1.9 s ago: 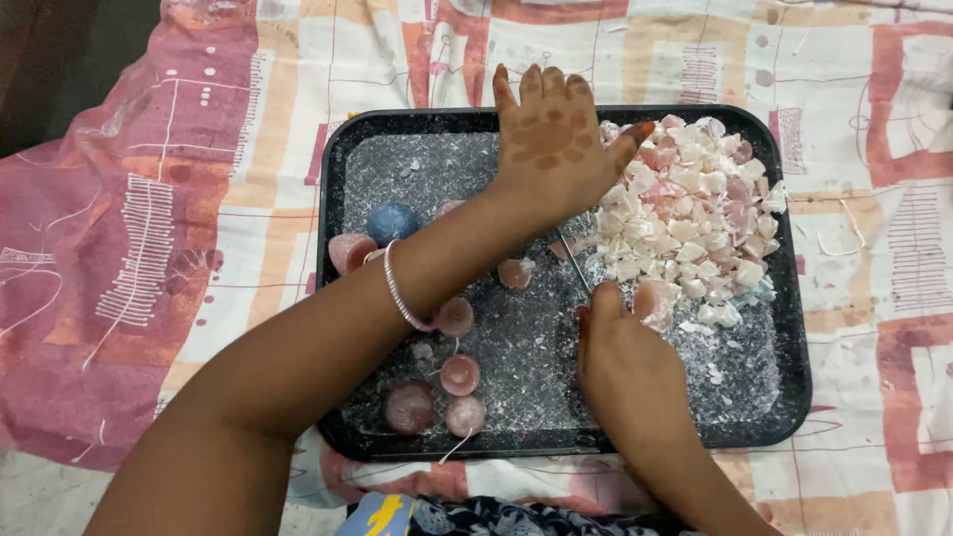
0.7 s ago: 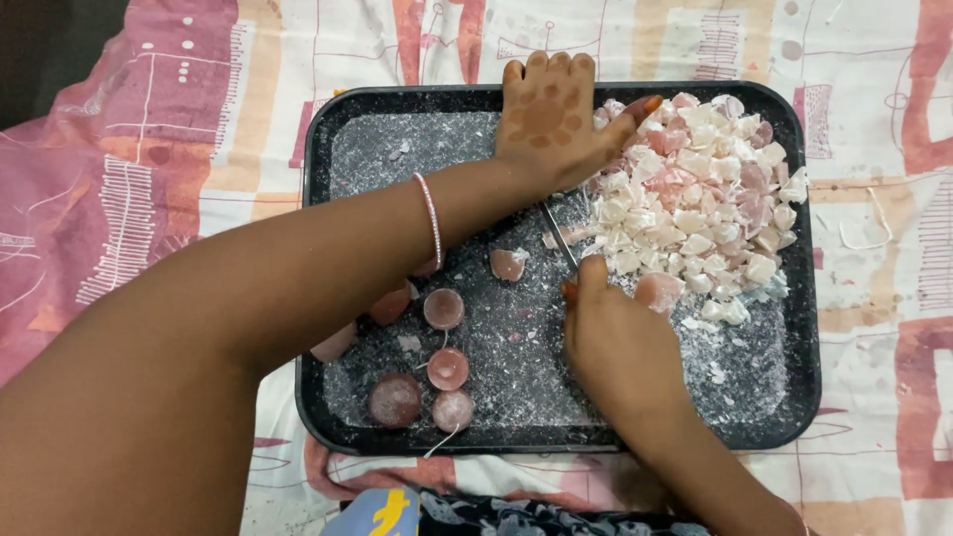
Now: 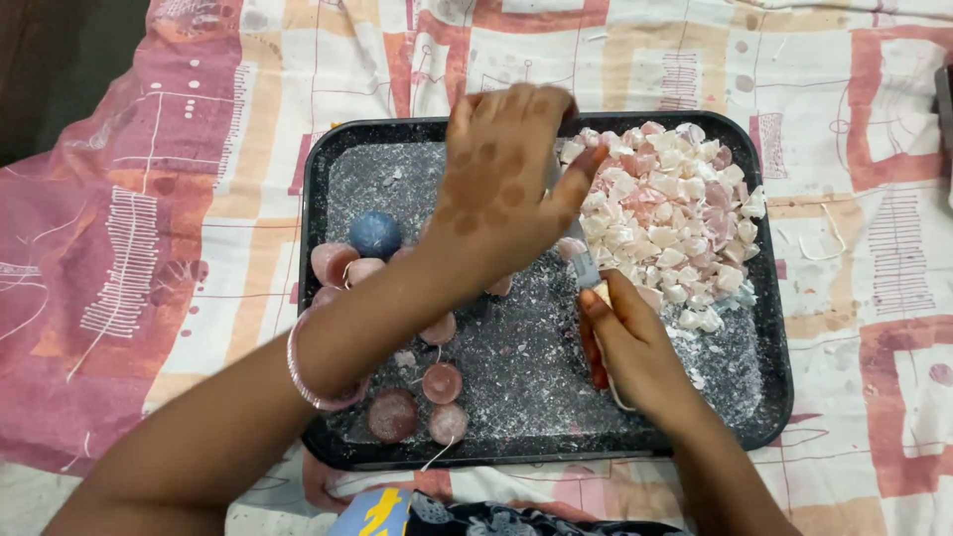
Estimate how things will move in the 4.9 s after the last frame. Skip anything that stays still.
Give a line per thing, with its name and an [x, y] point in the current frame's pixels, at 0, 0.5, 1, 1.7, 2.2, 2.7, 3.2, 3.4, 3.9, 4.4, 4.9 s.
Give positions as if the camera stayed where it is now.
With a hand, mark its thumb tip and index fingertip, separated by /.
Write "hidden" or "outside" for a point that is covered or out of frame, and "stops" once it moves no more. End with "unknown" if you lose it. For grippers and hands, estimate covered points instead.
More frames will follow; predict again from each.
knife with cream handle: [585, 268] [610, 255] [639, 234] [577, 264] [580, 274] [572, 274] [566, 272] [565, 269] [578, 259] [580, 262] [573, 265]
pale pink wax fragment: [569, 249] [588, 216] [557, 228] [554, 242] stops
left hand: [607, 151]/[565, 103] [591, 237]/[578, 224] [557, 245]/[558, 217] [550, 255]/[545, 233] [627, 114]/[589, 104] [666, 119]/[583, 63] [664, 138]/[574, 93] [662, 139]/[578, 85] [650, 111]/[587, 100] [537, 247]/[533, 233] [547, 248]/[537, 225]
right hand: [587, 295]/[580, 312] [631, 265]/[596, 286] [633, 268]/[616, 270] [577, 321]/[598, 277] [576, 319]/[597, 301] [570, 320]/[590, 311] [567, 323]/[584, 300] [569, 323]/[585, 305] [573, 304]/[598, 292] [576, 297]/[595, 291] [570, 299]/[589, 287]

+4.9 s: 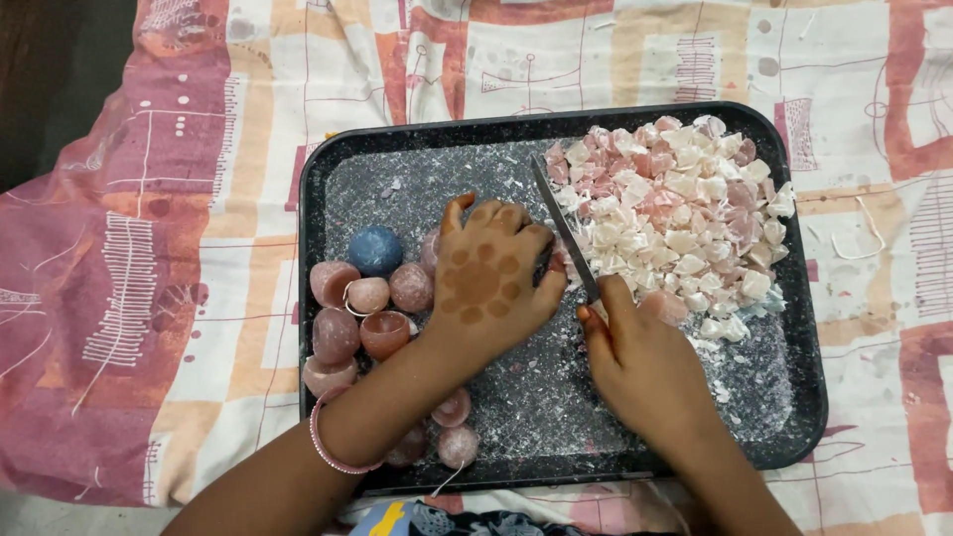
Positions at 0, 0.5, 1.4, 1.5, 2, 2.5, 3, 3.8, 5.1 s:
pale pink wax fragment: [561, 259] [563, 254] [566, 250] [568, 248] [579, 240] [579, 240] [566, 237] stops
left hand: [558, 265]/[546, 240] [552, 265]/[544, 244] [554, 266]/[546, 246] [561, 251]/[551, 234] [638, 116]/[569, 115] [573, 213]/[564, 177] [563, 246]/[553, 220] [560, 242]/[550, 223] [558, 241]/[545, 234]
right hand: [585, 314]/[604, 300] [588, 316]/[605, 301] [594, 327]/[612, 317] [588, 327]/[607, 324] [582, 324]/[600, 311] [595, 306]/[606, 303] [588, 304]/[598, 303] [594, 312]/[615, 311] [589, 313]/[610, 310]

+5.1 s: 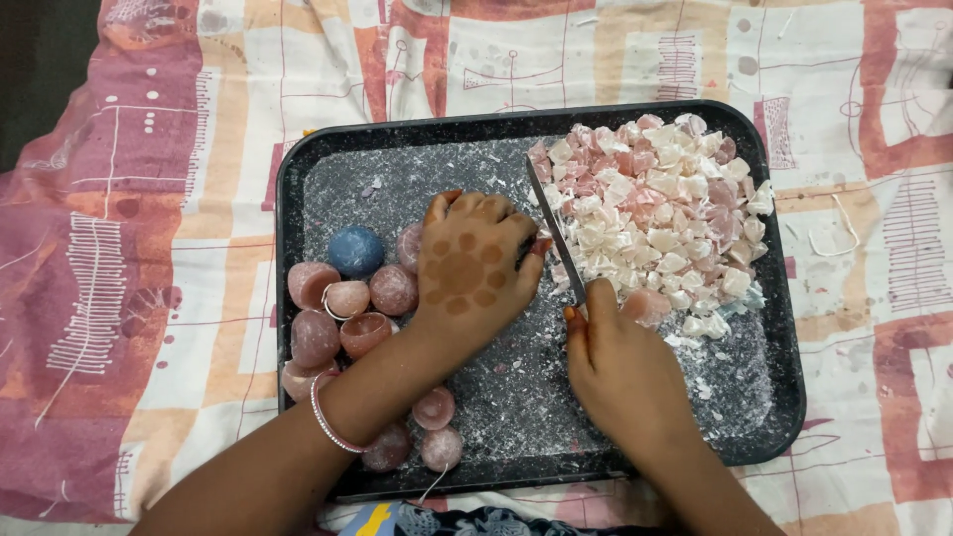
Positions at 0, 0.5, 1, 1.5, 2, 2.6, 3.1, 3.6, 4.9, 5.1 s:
knife with cream handle: [573, 275] [573, 277] [571, 274] [566, 271] [564, 284] [593, 258] [543, 285] [549, 277] [555, 268] [551, 285]
pink wax chunk with white wick: [494, 301] [494, 301] [494, 301] [494, 301] [494, 301] [506, 280] [501, 261] [505, 265] [512, 258] [487, 215]
left hand: [541, 245]/[528, 238] [605, 115]/[546, 87] [646, 118]/[572, 119] [651, 120]/[576, 129] [620, 135]/[580, 92] [502, 295]/[498, 261] [492, 270]/[494, 249] [494, 273]/[492, 255] [508, 267]/[497, 249] [487, 231]/[466, 221]
right hand: [573, 317]/[594, 313] [573, 317]/[593, 312] [575, 317]/[593, 313] [574, 322]/[584, 320] [567, 315]/[588, 316] [591, 295]/[614, 303] [545, 317]/[563, 320] [550, 308]/[570, 306] [555, 303]/[576, 306] [555, 315]/[573, 317]

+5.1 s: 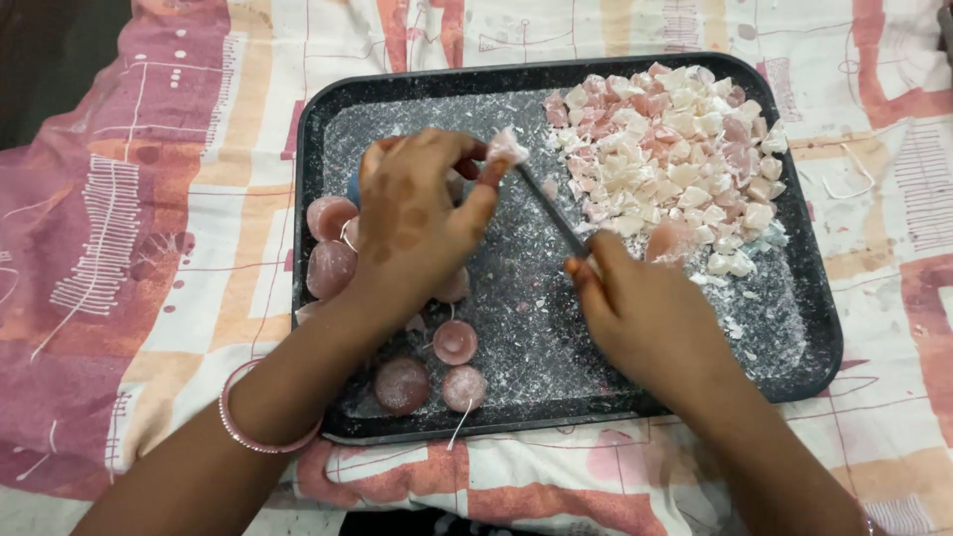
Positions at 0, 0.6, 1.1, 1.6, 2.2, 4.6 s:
knife with cream handle: [570, 238] [607, 205] [567, 232] [565, 233] stops
pink wax chunk with white wick: [506, 149] [522, 202] [523, 200] [522, 201] [527, 212] [527, 212]
left hand: [506, 166]/[482, 166] [524, 209]/[504, 181] [521, 209]/[506, 190] [522, 208]/[506, 192] [539, 202]/[502, 177] unknown
right hand: [576, 268]/[594, 274] [609, 240]/[631, 250] [576, 266]/[597, 268] [571, 266]/[593, 265] [568, 263]/[592, 259] [563, 264]/[593, 260]

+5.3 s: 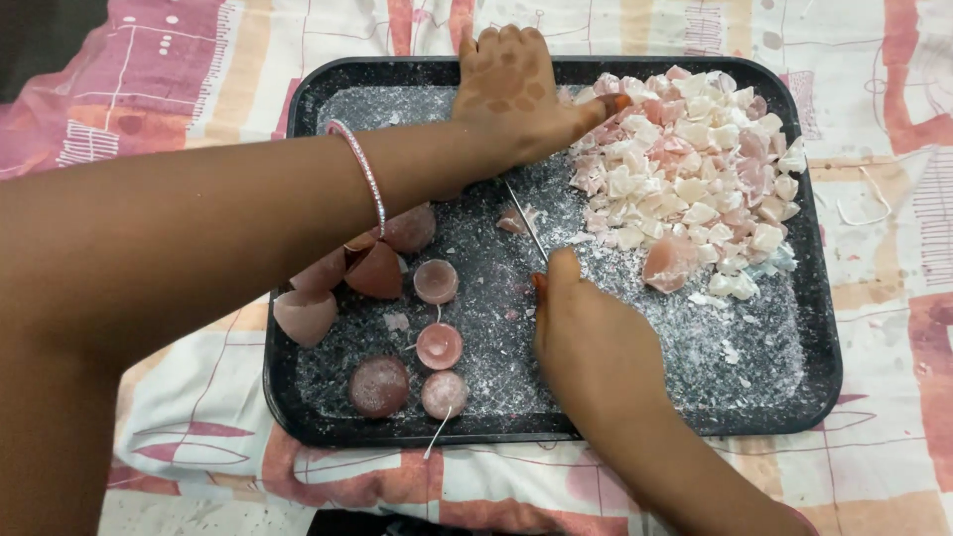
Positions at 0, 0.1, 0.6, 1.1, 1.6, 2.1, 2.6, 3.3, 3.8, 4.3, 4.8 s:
knife with cream handle: [538, 243] [539, 243] [529, 243] [529, 214] [595, 223] [591, 219] [639, 194] [623, 200] [632, 189] [614, 192] [622, 191]
pink wax chunk with white wick: [515, 220] [515, 220] [515, 220] [515, 220] [515, 220] [549, 212] [558, 231] [570, 231] [576, 222] [569, 222] [540, 219]
left hand: [621, 105]/[527, 34] [619, 108]/[529, 36] [617, 111]/[537, 46] [614, 69]/[541, 45] [559, 169]/[550, 148] [551, 229]/[553, 189] [562, 251]/[583, 175] [547, 249]/[585, 181] [556, 242]/[569, 208] [545, 227]/[560, 204] [546, 231]/[564, 209]
right hand: [541, 286]/[565, 290] [542, 283]/[566, 288] [533, 274]/[559, 277] [539, 267]/[556, 253] [583, 254]/[586, 268] [586, 247]/[583, 265] [592, 240]/[606, 218] [584, 245]/[591, 224] [597, 234]/[598, 212] [581, 243]/[582, 211] [584, 241]/[589, 222]

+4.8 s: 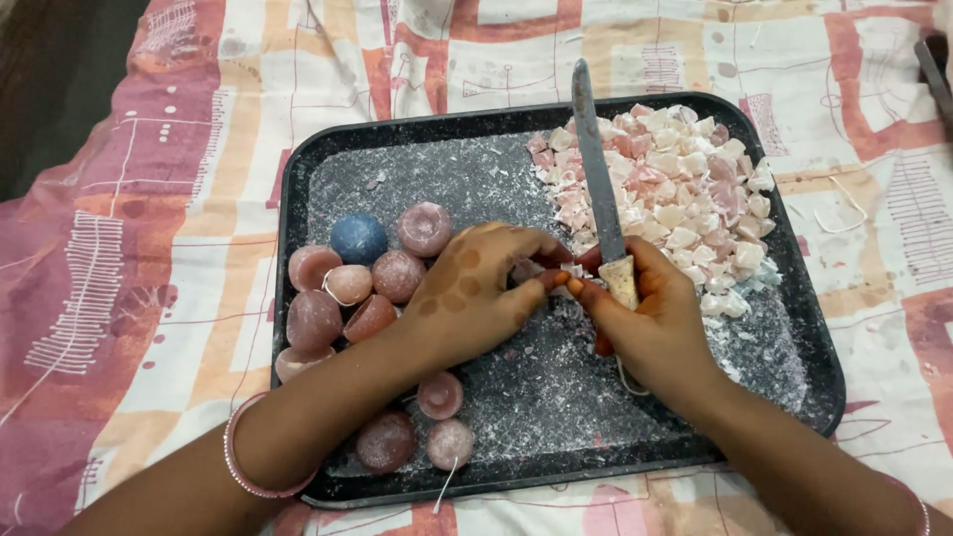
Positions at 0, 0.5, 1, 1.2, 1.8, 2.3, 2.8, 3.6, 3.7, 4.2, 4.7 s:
knife with cream handle: [610, 238] [606, 238] [609, 238] [608, 239] [607, 240] [615, 238] [626, 233] [608, 235] [607, 238] [594, 245] [586, 259]
pink wax chunk with white wick: [536, 270] [556, 267] [556, 272] [556, 273] [557, 278] [576, 255] [554, 279] [550, 263] [548, 266] [555, 266] [559, 267]
left hand: [543, 282]/[558, 259] [546, 287]/[557, 264] [555, 303]/[558, 275] [558, 304]/[557, 280] [561, 309]/[567, 280] [558, 280]/[556, 241] [557, 301]/[557, 259] [549, 284]/[553, 240] [547, 285]/[557, 238] [551, 290]/[554, 250] [562, 287]/[568, 267]

